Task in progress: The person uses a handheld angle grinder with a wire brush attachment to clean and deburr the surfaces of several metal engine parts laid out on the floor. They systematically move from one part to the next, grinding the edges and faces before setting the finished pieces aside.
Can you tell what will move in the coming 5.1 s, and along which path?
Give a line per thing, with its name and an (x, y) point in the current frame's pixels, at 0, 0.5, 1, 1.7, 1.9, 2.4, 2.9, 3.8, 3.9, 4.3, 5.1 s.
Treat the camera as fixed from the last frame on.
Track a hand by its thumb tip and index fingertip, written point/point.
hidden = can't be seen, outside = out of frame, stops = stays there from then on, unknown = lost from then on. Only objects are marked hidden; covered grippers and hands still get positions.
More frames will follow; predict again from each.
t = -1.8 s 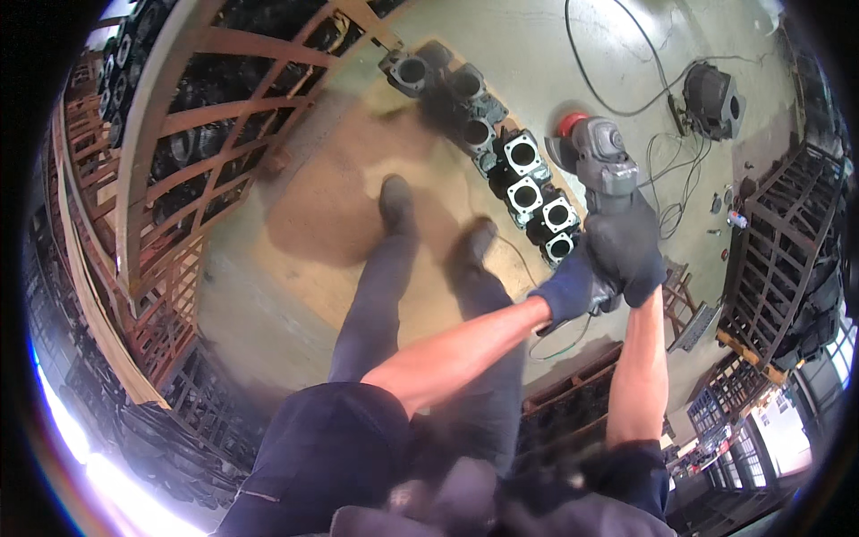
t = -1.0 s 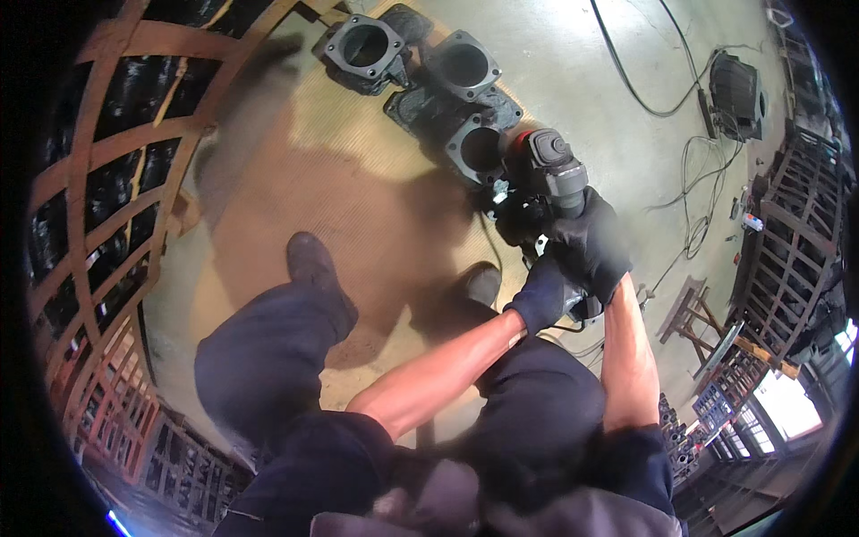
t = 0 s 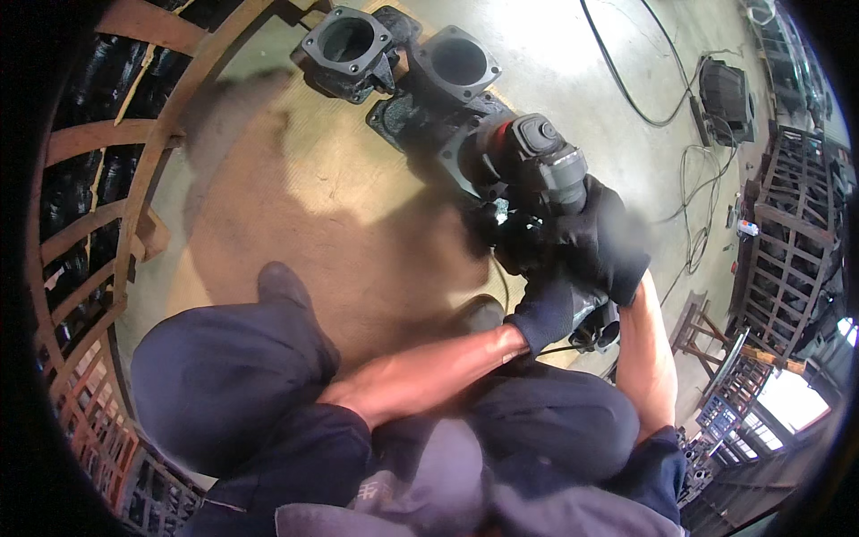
angle grinder with wire brush: (561, 187) (555, 199) (532, 201) (527, 203) (553, 170) (555, 164) (546, 164) (519, 198) (524, 204) (517, 200) (549, 246)
left hand: (603, 285)/(603, 262) (594, 283)/(598, 266) (590, 298)/(591, 275) (593, 292)/(588, 272) (605, 278)/(607, 256) (605, 271)/(609, 257) (600, 273)/(600, 252) (582, 287)/(581, 264) (584, 296)/(584, 271) (583, 298)/(580, 273) (576, 323)/(583, 308)
right hand: (548, 234)/(546, 187) (542, 241)/(547, 199) (523, 245)/(527, 202) (524, 246)/(527, 203) (546, 216)/(547, 183) (541, 207)/(548, 181) (536, 207)/(541, 181) (517, 244)/(524, 209) (519, 247)/(526, 214) (514, 240)/(522, 204) (529, 285)/(544, 241)

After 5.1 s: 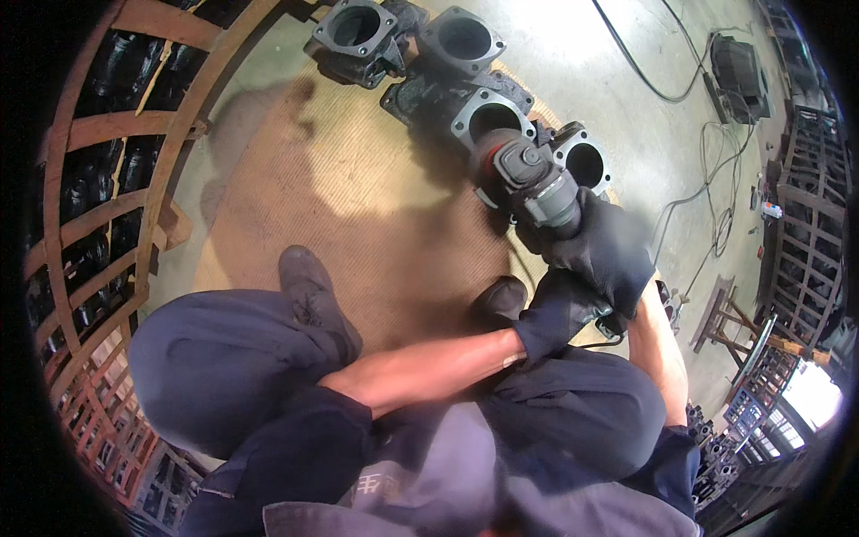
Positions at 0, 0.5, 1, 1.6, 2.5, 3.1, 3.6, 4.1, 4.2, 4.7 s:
angle grinder with wire brush: (554, 213) (592, 191) (563, 216) (564, 161) (586, 176) (586, 185) (559, 203) (626, 26) (643, 17) (570, 86)
left hand: (592, 293)/(598, 278) (621, 280)/(621, 265) (610, 299)/(608, 283) (620, 252)/(613, 239) (621, 262)/(621, 240) (619, 271)/(620, 254) (605, 260)/(608, 250) (652, 141)/(649, 140) (660, 127)/(658, 125) (630, 181)/(636, 175)
right hand: (536, 252)/(547, 207) (576, 230)/(575, 195) (559, 252)/(567, 216) (564, 205)/(564, 175) (573, 227)/(570, 190) (579, 225)/(580, 192) (562, 236)/(561, 199) (611, 66)/(611, 51) (617, 47)/(616, 33) (562, 120)/(566, 95)

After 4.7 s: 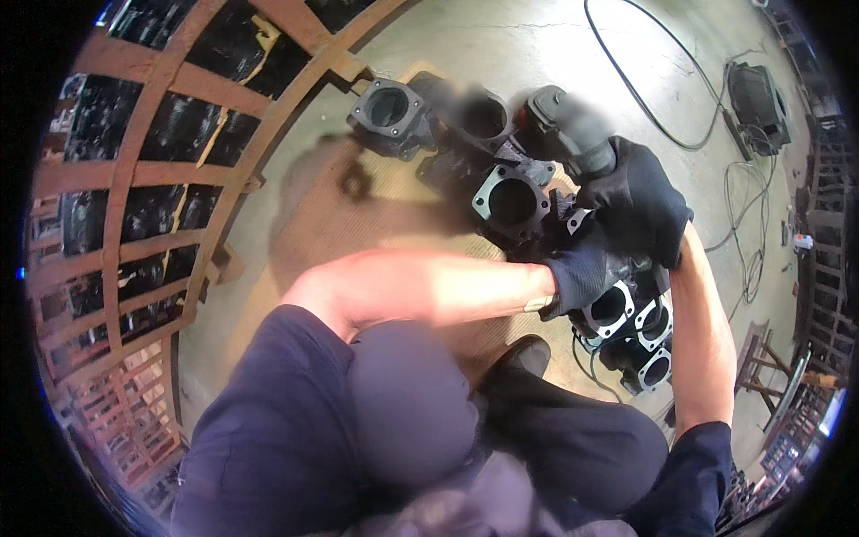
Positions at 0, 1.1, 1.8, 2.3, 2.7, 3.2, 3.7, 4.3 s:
angle grinder with wire brush: (593, 160) (548, 116) (547, 135) (526, 162) (521, 138) (513, 133) (540, 115) (522, 152)
left hand: (649, 250)/(657, 243) (615, 215)/(615, 209) (602, 229)/(609, 223) (604, 252)/(604, 241) (596, 238)/(602, 241) (584, 236)/(597, 231) (602, 213)/(615, 217) (595, 238)/(605, 230)
right hand: (583, 194)/(591, 168) (530, 131)/(540, 133) (538, 167)/(547, 146) (519, 185)/(530, 168) (511, 163)/(525, 151) (507, 155)/(520, 147) (540, 130)/(551, 134) (526, 188)/(531, 159)

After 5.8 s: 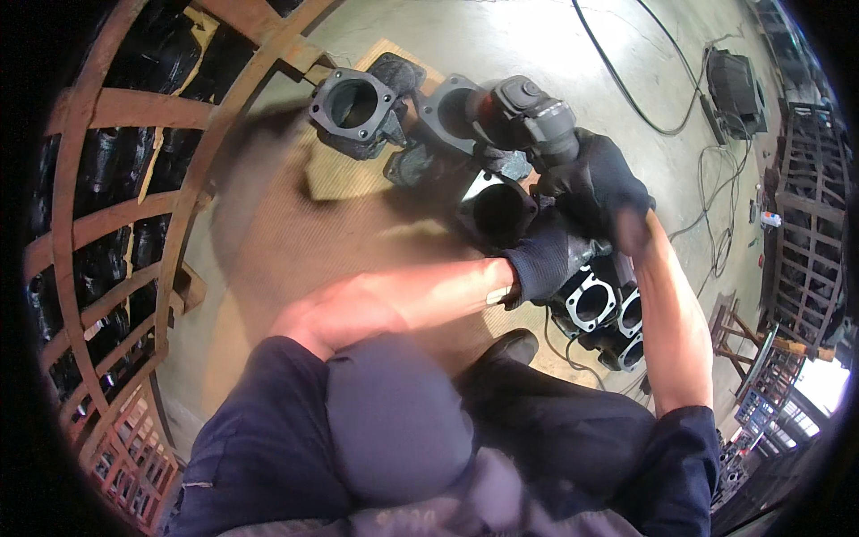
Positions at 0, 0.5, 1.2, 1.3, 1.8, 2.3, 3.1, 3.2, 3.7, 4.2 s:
angle grinder with wire brush: (553, 144) (549, 186) (564, 197) (549, 201) (575, 163) (509, 124) (527, 129) (519, 131) (540, 153) (448, 104)
left hand: (603, 243)/(601, 252) (608, 285)/(608, 277) (602, 303)/(605, 302) (597, 297)/(603, 298) (617, 266)/(615, 248) (584, 226)/(587, 212) (597, 237)/(597, 231) (590, 241)/(591, 237) (596, 257)/(607, 237) (541, 191)/(552, 183)
right hand: (545, 174)/(554, 163) (542, 222)/(550, 195) (553, 238)/(560, 206) (544, 241)/(550, 205) (566, 204)/(565, 181) (508, 164)/(513, 137) (524, 154)/(531, 148) (513, 156)/(521, 146) (526, 198)/(534, 164) (435, 134)/(441, 111)

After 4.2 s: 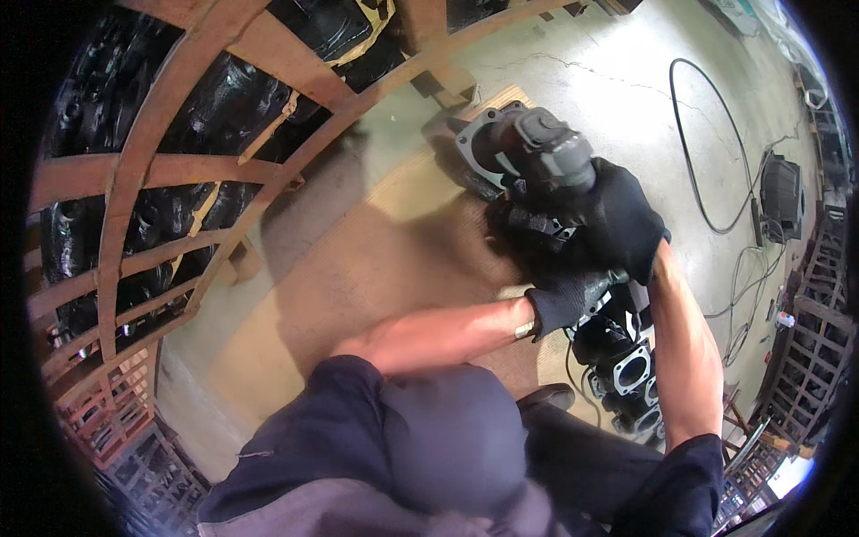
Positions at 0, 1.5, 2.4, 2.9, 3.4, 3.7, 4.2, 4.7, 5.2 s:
angle grinder with wire brush: (573, 175) (578, 228) (593, 194) (562, 207) (655, 195) (622, 213) (715, 211) (749, 326) (751, 361)
left hand: (625, 270)/(631, 264) (622, 320)/(628, 312) (636, 283)/(637, 274) (595, 306)/(608, 295) (657, 277)/(666, 271) (635, 302)/(643, 291) (628, 272)/(646, 255) (711, 367)/(704, 355) (694, 385)/(689, 355)
right hand: (566, 203)/(570, 181) (576, 259)/(585, 224) (583, 214)/(588, 190) (553, 246)/(558, 209) (627, 219)/(628, 194) (601, 239)/(606, 203) (700, 215)/(711, 209) (776, 311)/(770, 282) (724, 335)/(717, 327)

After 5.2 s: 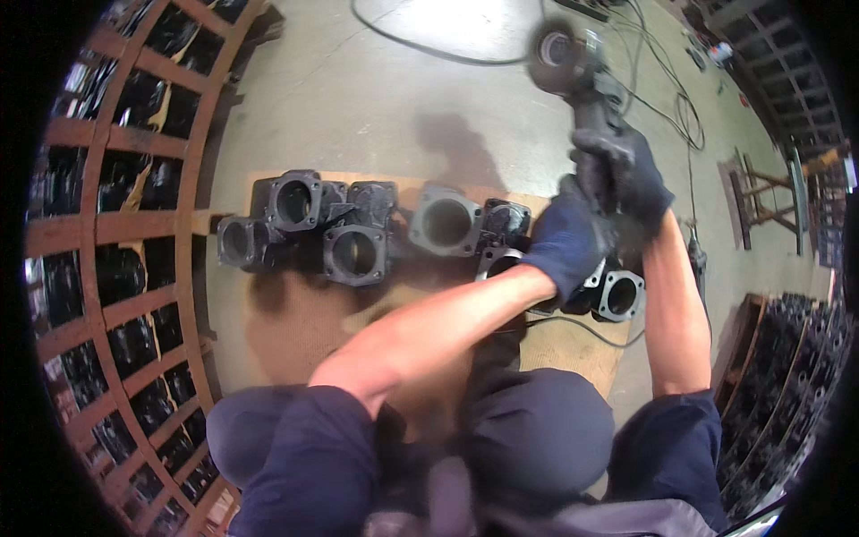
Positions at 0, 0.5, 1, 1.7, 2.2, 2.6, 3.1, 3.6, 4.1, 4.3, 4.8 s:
angle grinder with wire brush: (591, 134) (576, 124) (569, 132) (579, 144) (574, 156) (555, 155) stops
black cast metal engine part with flange: (246, 242) (246, 242) (246, 242) (252, 236) (250, 237) (271, 263) (261, 268) (249, 301) (241, 288) (253, 258) (240, 257)
left hand: (614, 222)/(575, 199) (387, 139)/(368, 108) (301, 242)/(274, 195) (274, 234)/(259, 231) (253, 231)/(249, 224) (244, 278)/(259, 280) (259, 237)/(225, 220) (241, 309)/(228, 293) (231, 283)/(230, 279) (243, 258)/(237, 247) (309, 304)/(286, 271)
right hand: (580, 140)/(576, 139) (572, 121)/(563, 130) (578, 128)/(564, 129) (585, 134)/(569, 137) (584, 147)/(574, 156) (582, 96)/(590, 99) (337, 141)/(355, 120) (330, 181)/(339, 145) (321, 189)/(334, 174) (326, 181)/(343, 168) (333, 182)/(343, 175)

